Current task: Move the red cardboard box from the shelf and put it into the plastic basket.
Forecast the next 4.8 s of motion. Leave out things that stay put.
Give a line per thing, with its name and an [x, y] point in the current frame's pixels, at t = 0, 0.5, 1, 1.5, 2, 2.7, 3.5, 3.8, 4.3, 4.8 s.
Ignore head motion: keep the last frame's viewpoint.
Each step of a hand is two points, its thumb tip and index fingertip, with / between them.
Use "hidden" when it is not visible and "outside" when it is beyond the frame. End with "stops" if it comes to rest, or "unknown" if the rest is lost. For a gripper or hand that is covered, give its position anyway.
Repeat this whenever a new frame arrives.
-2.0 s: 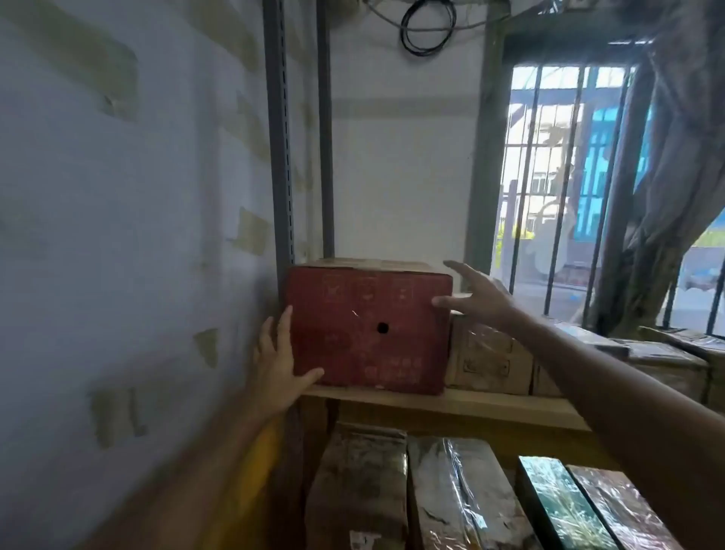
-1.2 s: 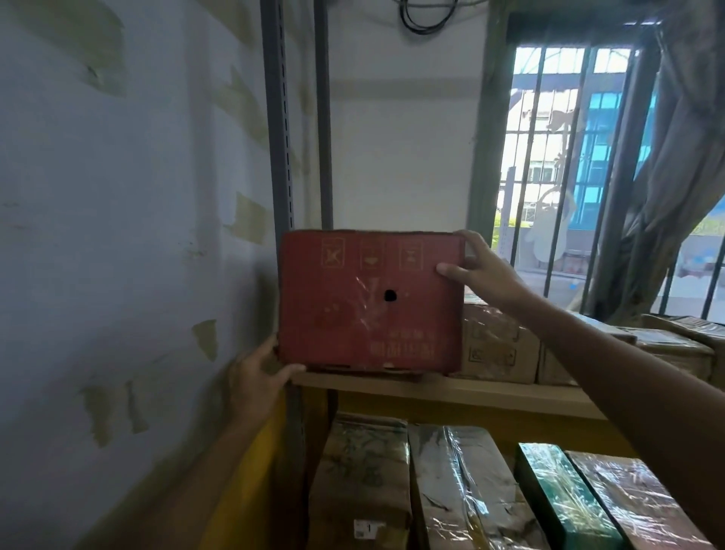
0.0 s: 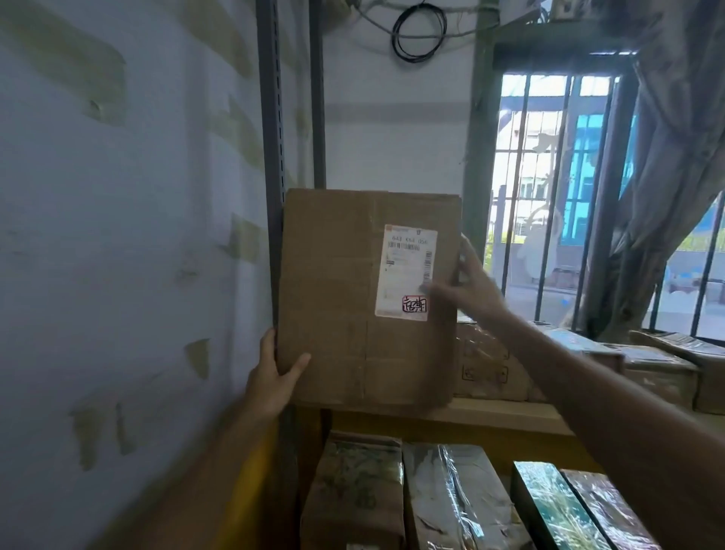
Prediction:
large red and brown cardboard box: [368, 299] [361, 281] [600, 154] outside outside outside outside outside outside outside
left hand: [311, 350]/[277, 321] [322, 361]/[269, 317] [491, 241]/[414, 176] outside outside outside outside outside outside outside
right hand: [422, 281]/[451, 237] [423, 274]/[449, 231] outside outside unknown

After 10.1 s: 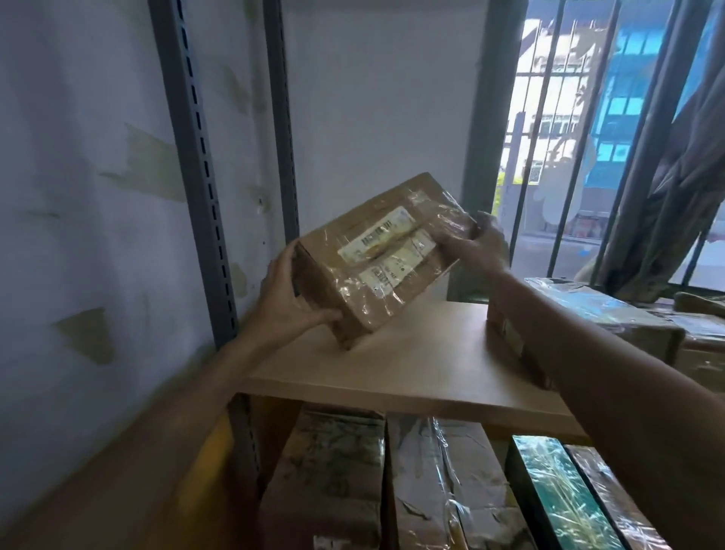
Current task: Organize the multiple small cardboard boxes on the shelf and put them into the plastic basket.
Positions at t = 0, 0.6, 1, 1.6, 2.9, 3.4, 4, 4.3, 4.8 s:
medium oblong taped cardboard box: [383, 259] [321, 263] [336, 243] [309, 308] [298, 303] stops
flat taped cardboard box with red print: [583, 332] [583, 332] [583, 332] [583, 332] [547, 271] [559, 269] [496, 318] [457, 324] [445, 320]
left hand: [341, 311]/[302, 240] [301, 265]/[274, 256] [301, 297]/[271, 255] [286, 279]/[277, 262] [521, 292]/[514, 285] [545, 294]/[522, 219] [506, 338]/[469, 274] [450, 326]/[434, 293] [470, 304]/[458, 277]
right hand: [432, 232]/[467, 217] [338, 246]/[351, 241] [356, 221]/[395, 187] [339, 264]/[344, 266] [621, 250]/[598, 235] [626, 216]/[627, 185] [514, 281]/[512, 278] [479, 292]/[482, 290] [500, 271]/[496, 268]

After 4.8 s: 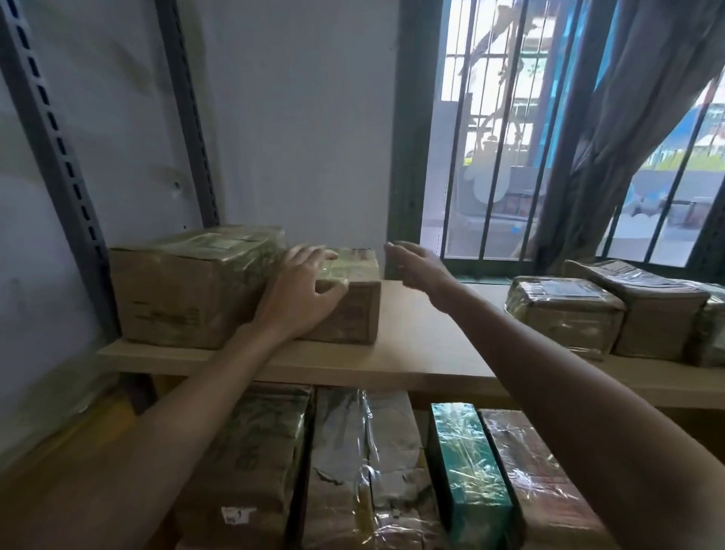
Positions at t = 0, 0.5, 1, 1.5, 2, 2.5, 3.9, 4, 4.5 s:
flat taped cardboard box with red print: [338, 295] [313, 294] stops
small tape-wrapped cardboard box: [564, 314] [564, 314] [582, 322] [576, 320] [536, 289] [524, 276] [481, 310] [476, 308] [434, 303]
left hand: [344, 277]/[337, 251] [488, 290]/[478, 266] [551, 339]/[526, 295] [539, 352]/[518, 291] [538, 306]/[487, 257] [494, 264]/[489, 284] [443, 293]/[427, 294] [447, 288]/[440, 293] [532, 295]/[516, 262]
right hand: [384, 245]/[391, 244] [533, 243]/[533, 229] [568, 318]/[559, 289] [574, 303]/[563, 297] [556, 250]/[545, 263] [569, 234]/[536, 223] [495, 292]/[509, 309] [485, 285]/[501, 288] [544, 275]/[535, 251]

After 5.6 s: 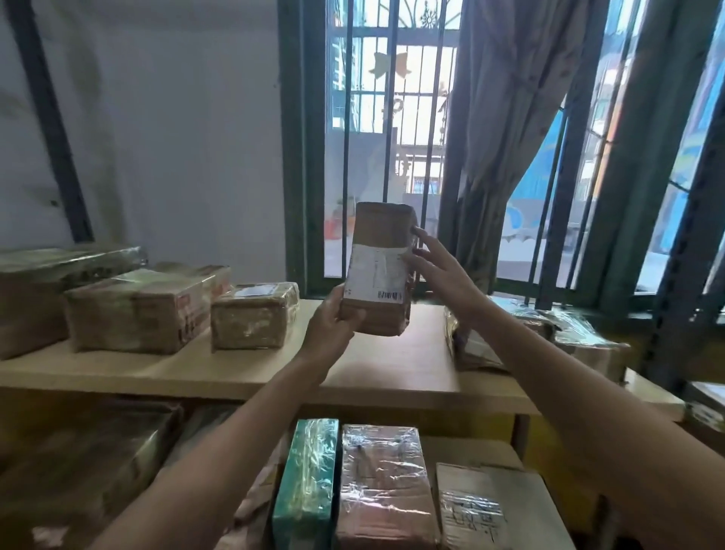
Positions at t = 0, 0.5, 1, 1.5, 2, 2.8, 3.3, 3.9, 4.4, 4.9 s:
narrow cardboard box with white label: [379, 269] [382, 263] [360, 297] [322, 311] [314, 310] [314, 310] [314, 310] hidden hidden hidden
plastic-wrapped small box with red stamped label: [498, 338] [498, 338] [498, 338] [498, 338] [498, 338] [486, 266] [478, 280] [715, 351] outside outside
left hand: [361, 310]/[358, 280] [386, 324]/[369, 270] [320, 280]/[328, 272] [301, 322]/[291, 282] [419, 296]/[405, 270] [452, 257]/[426, 248] [456, 304]/[419, 247] [670, 410]/[612, 316] outside outside
right hand: [402, 252]/[404, 226] [408, 235]/[392, 239] [381, 273]/[381, 271] [334, 280]/[334, 276] [440, 249]/[445, 241] [491, 250]/[498, 223] [490, 270]/[487, 234] outside outside outside

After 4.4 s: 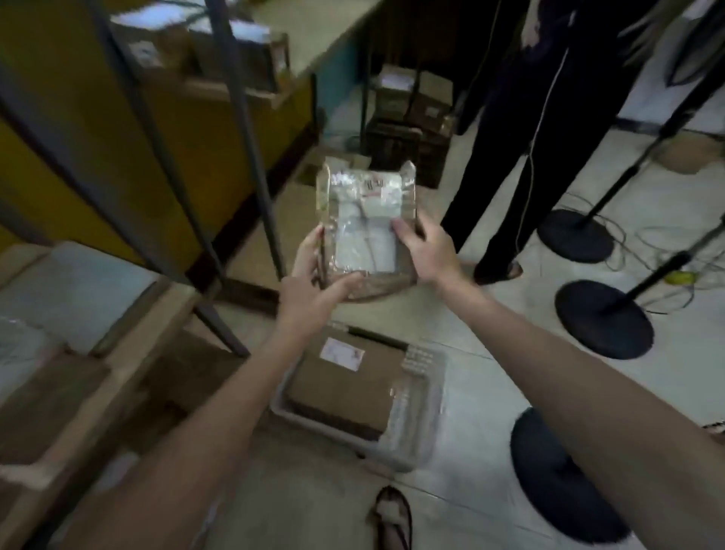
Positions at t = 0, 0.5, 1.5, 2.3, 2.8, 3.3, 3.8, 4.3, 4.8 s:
plastic-wrapped small box with red stamped label: [367, 230] [412, 372] [421, 382] [415, 390] [412, 401] [412, 404] [417, 385] stops
left hand: [361, 275]/[323, 224] [400, 379]/[397, 363] [395, 421]/[392, 389] [392, 421]/[398, 398] [394, 423]/[388, 387] stops
right hand: [391, 215]/[397, 198] [408, 382]/[430, 358] [426, 395]/[428, 399] [422, 384]/[410, 391] [408, 410]/[407, 411] [410, 406]/[406, 411] [412, 401]/[412, 401] [421, 408]/[426, 409] [403, 392]/[413, 368]

